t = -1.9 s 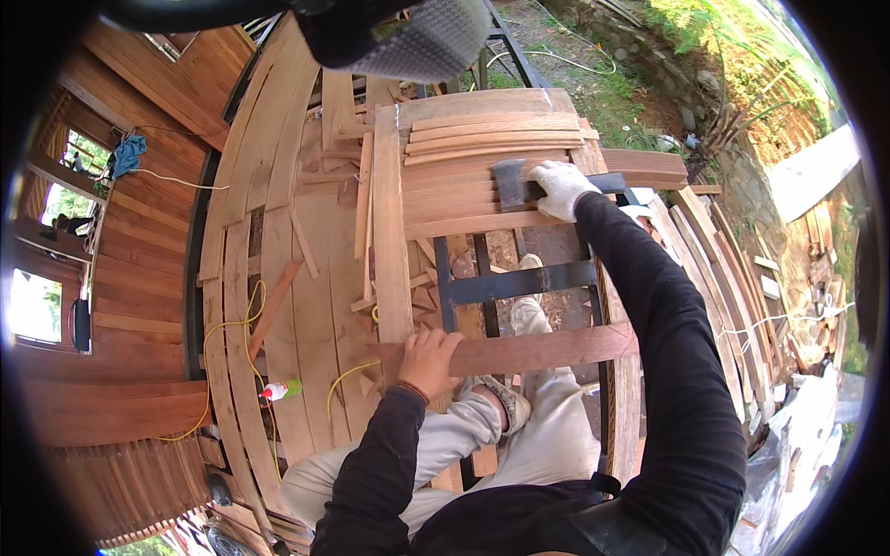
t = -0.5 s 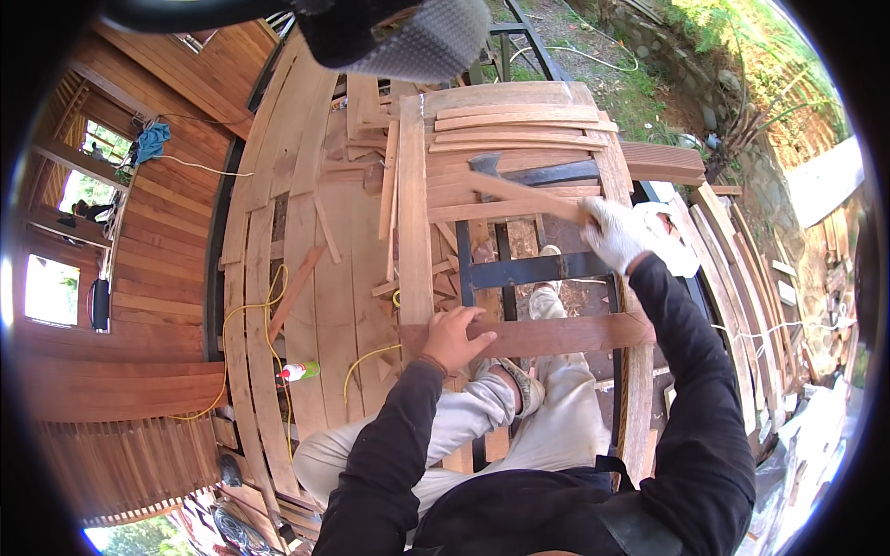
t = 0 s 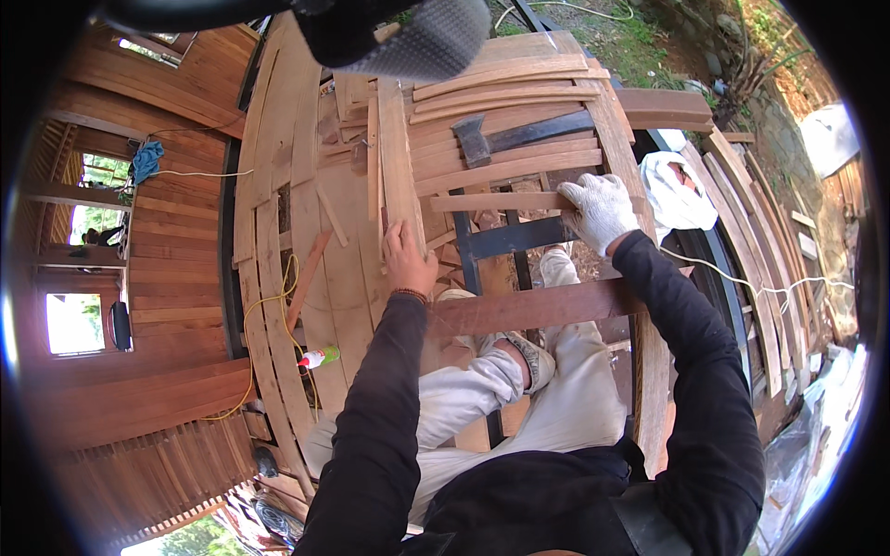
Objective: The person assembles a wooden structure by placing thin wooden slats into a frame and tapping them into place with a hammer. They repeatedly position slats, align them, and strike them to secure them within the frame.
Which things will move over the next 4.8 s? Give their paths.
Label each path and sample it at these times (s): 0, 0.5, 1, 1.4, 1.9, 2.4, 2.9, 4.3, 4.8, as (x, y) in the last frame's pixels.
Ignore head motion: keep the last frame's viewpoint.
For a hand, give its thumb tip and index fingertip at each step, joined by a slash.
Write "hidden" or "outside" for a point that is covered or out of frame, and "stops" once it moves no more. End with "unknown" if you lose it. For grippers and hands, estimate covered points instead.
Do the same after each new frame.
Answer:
black-handled hatchet: (515, 136) (515, 136) (515, 136) (515, 136) (515, 136) (515, 136) (515, 136) (507, 141) (670, 189)
thin wooden slat: (512, 200) (502, 190) (500, 186) (500, 186) (500, 187) (499, 185) (498, 184) (512, 180) (512, 180)
right hand: (569, 212)/(566, 195) (555, 195)/(549, 181) (555, 187)/(546, 172) (555, 190)/(547, 174) (555, 193)/(547, 176) (553, 187)/(544, 171) (553, 186)/(544, 168) (532, 150)/(518, 127) (649, 209)/(657, 193)

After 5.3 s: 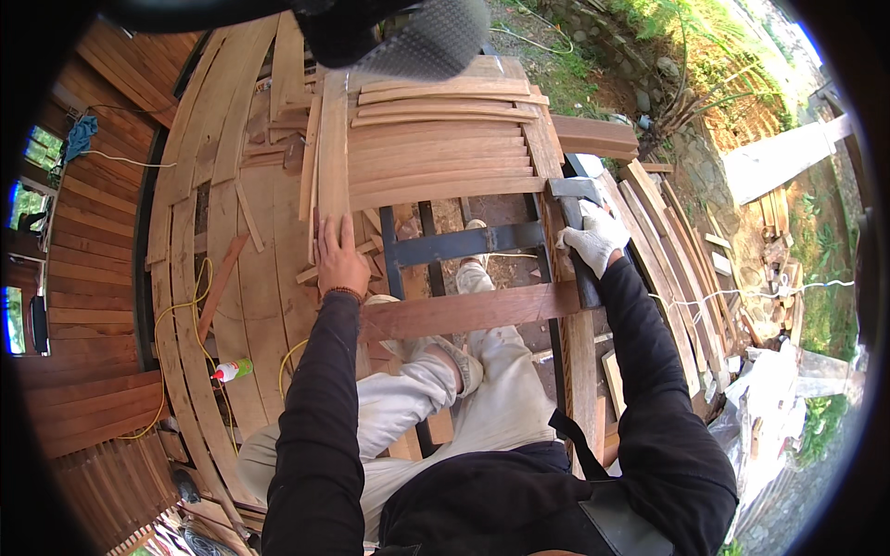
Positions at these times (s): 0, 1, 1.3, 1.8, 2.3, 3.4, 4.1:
black-handled hatchet: (577, 229) (578, 226) (574, 199) (451, 140) stops
hand saw with wooden handle: hidden hidden hidden hidden (648, 448) (604, 461) (648, 389)
left hand: (354, 251)/(345, 213) (361, 251)/(349, 210) (359, 252)/(348, 212) (357, 258)/(346, 217) (342, 257)/(330, 221) (350, 256)/(353, 242) (528, 329)/(533, 319)
right hand: (567, 231)/(571, 234) (572, 230)/(581, 215) (558, 218)/(572, 196) (464, 149)/(453, 131) (542, 409)/(543, 390) (561, 512)/(579, 489) (615, 445)/(647, 406)

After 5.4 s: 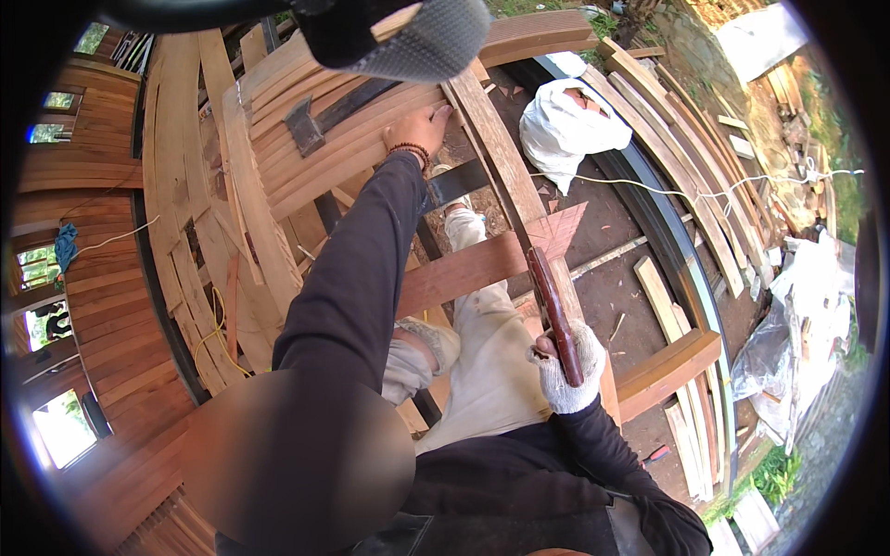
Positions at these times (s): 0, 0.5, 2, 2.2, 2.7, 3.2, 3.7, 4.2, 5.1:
hand saw with wooden handle: (526, 250) (521, 261) (520, 230) (522, 237) (517, 226) (525, 236) (526, 233) (524, 229) (537, 251)
right hand: (532, 343)/(546, 342) (522, 350)/(539, 348) (541, 334)/(549, 325) (540, 337)/(549, 331) (536, 337)/(544, 331) (544, 336)/(553, 331) (545, 345)/(553, 335) (550, 335)/(559, 321) (548, 346)/(557, 339)

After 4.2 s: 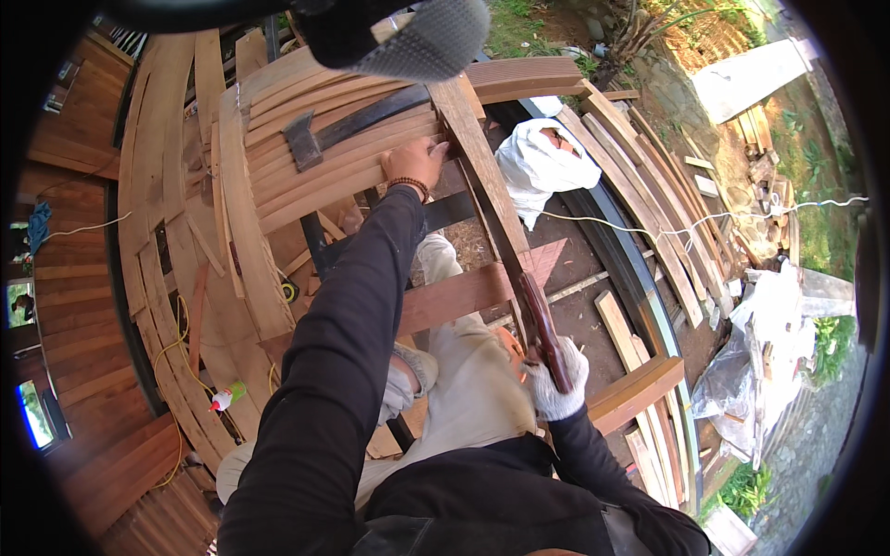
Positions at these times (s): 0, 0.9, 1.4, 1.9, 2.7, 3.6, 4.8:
hand saw with wooden handle: (512, 261) (524, 282) (622, 318) (651, 374) (607, 411) (653, 396) hidden
left hand: (446, 143)/(431, 150) (444, 143)/(428, 149) (436, 152)/(427, 148) (438, 159)/(429, 153) (379, 182)/(378, 161) (356, 202)/(364, 205) (337, 188)/(351, 190)
right hand: (530, 358)/(538, 346) (528, 368)/(535, 363) (598, 374)/(607, 370) (619, 425)/(627, 420) (563, 472)/(574, 462) (576, 396)/(585, 389) (437, 151)/(433, 168)

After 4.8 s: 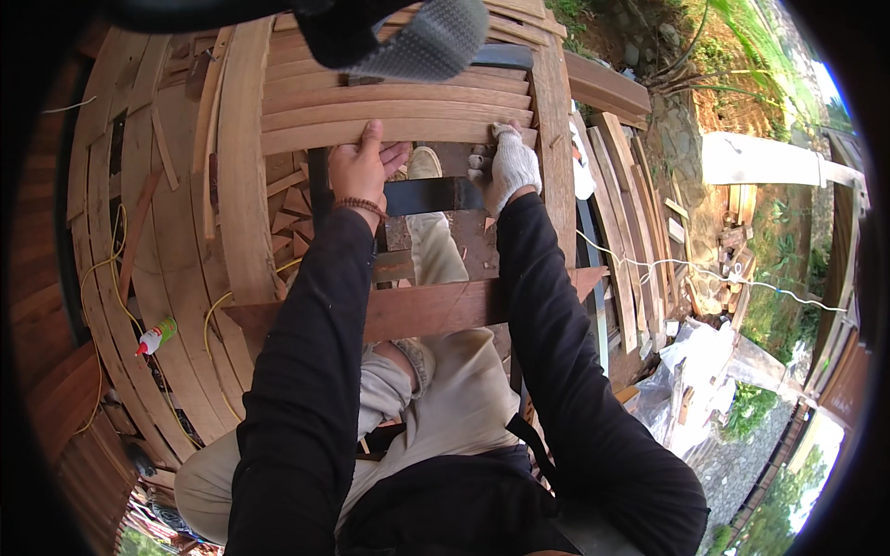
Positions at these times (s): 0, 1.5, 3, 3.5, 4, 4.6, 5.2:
left hand: (375, 118)/(385, 126) (334, 111)/(347, 118) (297, 112)/(319, 119) (298, 115)/(314, 122) (326, 162)/(330, 162) (194, 474)/(173, 460) (196, 472)/(182, 463)
right hand: (504, 121)/(489, 135) (503, 114)/(491, 120) (505, 113)/(494, 122) (502, 116)/(485, 129) (504, 289)/(507, 279) (478, 257)/(502, 219) (517, 108)/(548, 84)

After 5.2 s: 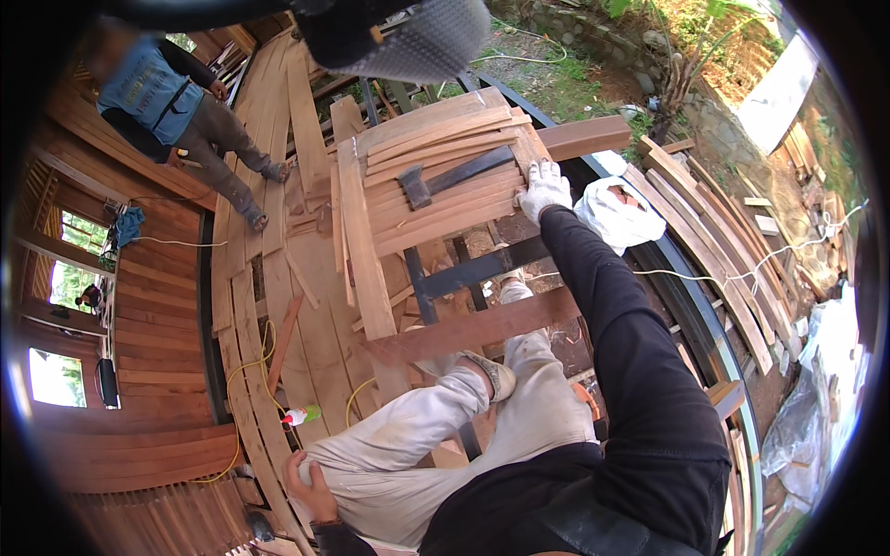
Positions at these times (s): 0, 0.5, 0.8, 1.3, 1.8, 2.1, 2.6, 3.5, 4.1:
left hand: (313, 466)/(304, 457) (311, 471)/(305, 462) (313, 468)/(307, 459) (317, 453)/(308, 446) (314, 465)/(309, 459) (316, 467)/(310, 459) (318, 467)/(311, 458) (316, 465)/(310, 457) (315, 439)/(324, 426)
right hand: (524, 190)/(537, 163) (526, 179)/(527, 160) (536, 246)/(540, 215) (559, 264)/(560, 257) (535, 201)/(536, 187) (532, 194)/(536, 185) (549, 166)/(550, 152) (533, 249)/(537, 235) (578, 337)/(606, 290)

